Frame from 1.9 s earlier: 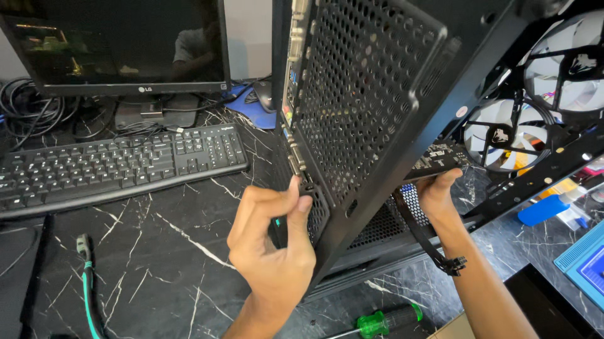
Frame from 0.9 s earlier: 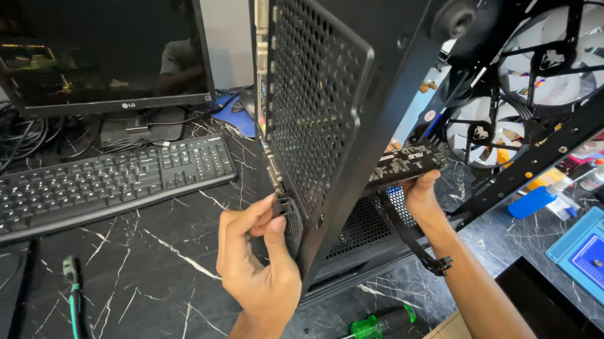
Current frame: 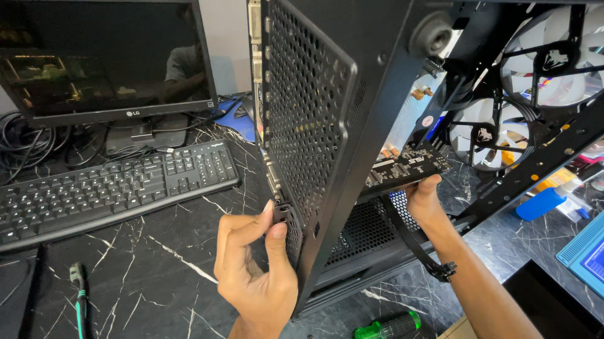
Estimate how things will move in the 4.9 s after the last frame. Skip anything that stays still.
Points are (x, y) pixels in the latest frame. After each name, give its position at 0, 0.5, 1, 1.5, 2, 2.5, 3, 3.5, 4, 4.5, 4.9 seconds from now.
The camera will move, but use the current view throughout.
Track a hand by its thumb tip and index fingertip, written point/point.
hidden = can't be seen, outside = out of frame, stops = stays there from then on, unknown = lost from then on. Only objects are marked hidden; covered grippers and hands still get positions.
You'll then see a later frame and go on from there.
green and black screwdriver: (369, 331) (369, 331) (369, 331) (369, 331) (369, 331) (369, 331) (369, 331) (369, 331) (369, 331) (364, 333) (384, 310)
left hand: (276, 228)/(273, 221) (278, 223)/(279, 226) (280, 230)/(284, 228) (286, 243)/(284, 228) (283, 247)/(277, 214) (261, 262)/(262, 232) outside outside outside/(382, 330) outside outside/(316, 338)
right hand: (436, 185)/(397, 156) (436, 182)/(391, 156) (440, 182)/(394, 155) (438, 181)/(394, 149) (438, 180)/(397, 143) (438, 182)/(395, 146) (423, 179)/(390, 152) (453, 211)/(428, 148) outside/(419, 334) outside outside/(406, 326)

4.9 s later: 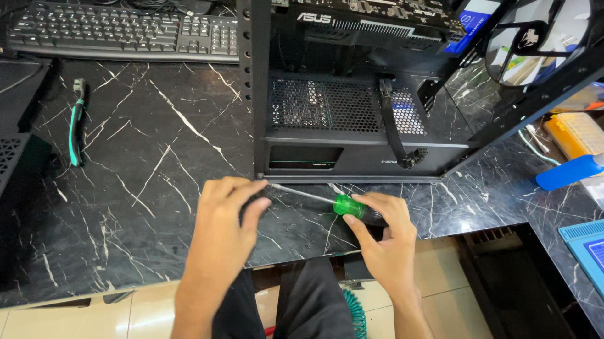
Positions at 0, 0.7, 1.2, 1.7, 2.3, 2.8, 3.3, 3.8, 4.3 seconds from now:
green and black screwdriver: (347, 206) (347, 215) (302, 210) (338, 200) (296, 161) (277, 156) (278, 146) (276, 132) (274, 126)
left hand: (268, 205)/(267, 186) (252, 207)/(256, 208) (175, 112)/(177, 85) (298, 54)/outside (288, 31)/(225, 6) (286, 26)/(226, 0) (271, 47)/(229, 11) (270, 44)/(229, 6) (270, 50)/(232, 4)
right hand: (348, 220)/(356, 205) (346, 227)/(351, 210) (291, 241)/(311, 211) (293, 240)/(329, 240) (242, 191)/(234, 193) (214, 183)/(194, 184) (207, 170)/(189, 171) (209, 161)/(204, 151) (193, 161)/(196, 151)

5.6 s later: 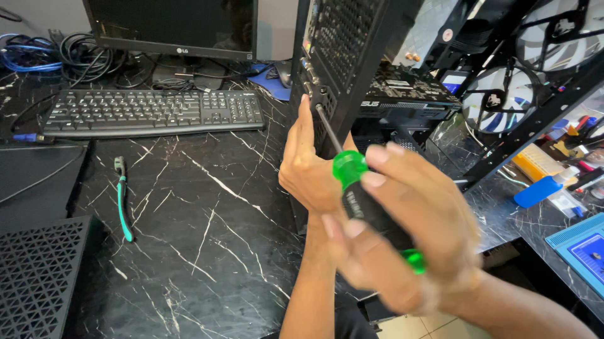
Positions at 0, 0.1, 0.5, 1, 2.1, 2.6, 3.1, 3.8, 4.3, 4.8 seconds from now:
green and black screwdriver: (350, 169) (341, 180) (342, 188) (347, 179) (362, 173) (365, 165) (365, 176) (341, 174) (340, 186) (347, 174)
left hand: (339, 131)/(305, 100) (339, 135)/(306, 102) (337, 131)/(308, 104) (337, 135)/(308, 103) (351, 119)/(312, 102) (342, 130)/(310, 103) (342, 130)/(309, 105) (340, 136)/(309, 105) (339, 136)/(311, 106) (338, 130)/(310, 106)
right hand: (332, 222)/(355, 222) (356, 291)/(314, 268) (330, 270)/(320, 241) (345, 293)/(311, 257) (313, 247)/(367, 234) (321, 230)/(374, 214) (377, 244)/(360, 239) (331, 302)/(346, 289) (320, 301)/(325, 294) (334, 276)/(328, 263)

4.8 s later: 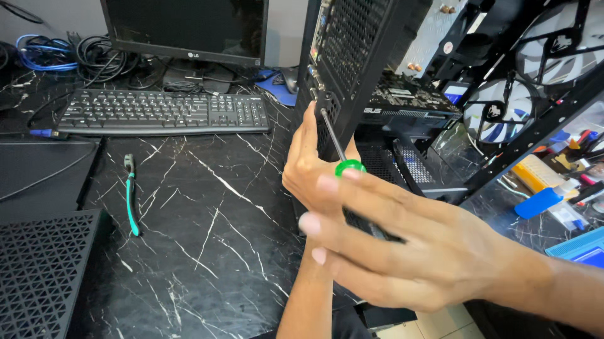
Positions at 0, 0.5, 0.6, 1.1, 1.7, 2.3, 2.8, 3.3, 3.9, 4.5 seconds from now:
green and black screwdriver: (349, 171) (345, 184) (344, 175) (335, 171) (352, 163) (346, 172) (449, 276) (430, 224) (387, 197) (346, 180)
left hand: (342, 133)/(316, 108) (345, 125)/(321, 108) (349, 129)/(313, 106) (348, 132)/(305, 102) (351, 134)/(302, 97) (355, 125)/(305, 96) (355, 122)/(304, 99) (358, 122)/(309, 101) (310, 128)/(309, 102) (310, 154)/(304, 136)
right hand: (333, 268)/(328, 254) (328, 265)/(326, 264) (330, 248)/(334, 257) (323, 244)/(336, 253) (328, 210)/(358, 201) (343, 209)/(361, 228) (470, 325)/(464, 276) (398, 207)/(432, 189) (354, 175)/(365, 158) (307, 177)/(314, 164)

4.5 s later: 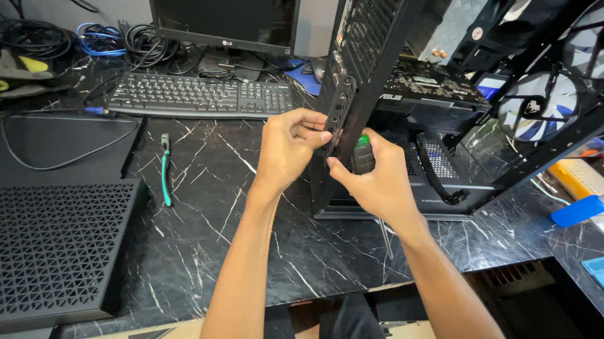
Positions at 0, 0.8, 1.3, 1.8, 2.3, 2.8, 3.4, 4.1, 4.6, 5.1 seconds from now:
green and black screwdriver: (365, 169) (467, 222) (574, 228) (496, 245) (484, 185) (538, 248) (494, 260) (495, 263) (492, 263) (486, 261)
black computer case: (432, 102) (487, 116) (463, 131) (443, 129) (449, 125) (456, 142) stops
perforated black slot cover plate: (340, 108) (418, 177) (404, 182) (404, 182) (404, 182) (404, 182) (490, 186) (482, 188) stops
left hand: (332, 142)/(327, 124) (402, 199)/(398, 185) (399, 203)/(359, 111) (385, 212)/(357, 146) (447, 213)/(370, 161) (470, 211)/(436, 191) (459, 221)/(455, 214) (445, 223)/(433, 213) stops
right hand: (327, 164)/(335, 152) (410, 233)/(436, 221) (578, 177)/(571, 174) (485, 208)/(498, 207) (468, 168)/(472, 169) (531, 207)/(527, 221) (475, 226)/(479, 230) (484, 229)/(496, 234) (477, 227)/(497, 232) (469, 229)/(497, 231)

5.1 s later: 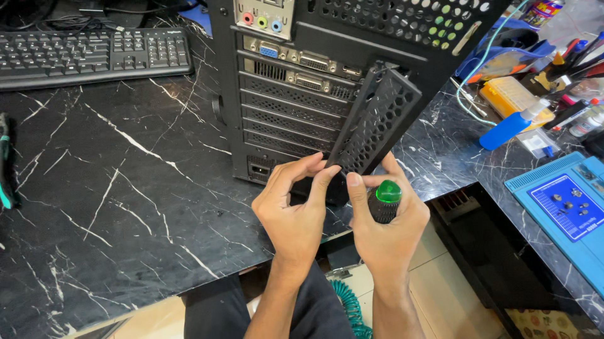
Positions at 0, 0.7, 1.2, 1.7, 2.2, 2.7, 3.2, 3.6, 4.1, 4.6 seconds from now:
green and black screwdriver: (383, 206) (392, 193) (393, 192) (390, 184) (388, 181) (379, 182) (351, 182) (353, 179) (391, 155) (374, 180)
black computer case: (332, 66) (332, 66) (332, 66) (332, 66) (332, 66) (322, 61) (293, 60) (296, 55) (307, 32) (307, 32)
perforated black slot cover plate: (377, 120) (380, 115) (379, 115) (382, 114) (383, 112) (364, 111) (327, 103) (328, 102) (336, 102) (338, 103)
left hand: (338, 169)/(321, 161) (337, 167)/(323, 165) (337, 172)/(323, 163) (341, 174)/(329, 168) (347, 152)/(340, 148) (335, 145)/(332, 150) (320, 122)/(303, 106) (323, 95)/(310, 91) (331, 90)/(308, 65) (313, 99)/(315, 74)
right hand: (365, 172)/(393, 170) (364, 164)/(398, 155) (361, 168)/(386, 146) (353, 167)/(369, 157) (349, 161)/(365, 163) (342, 162)/(358, 162) (320, 162)/(333, 165) (320, 159)/(339, 172) (350, 138)/(362, 128) (335, 146)/(357, 133)

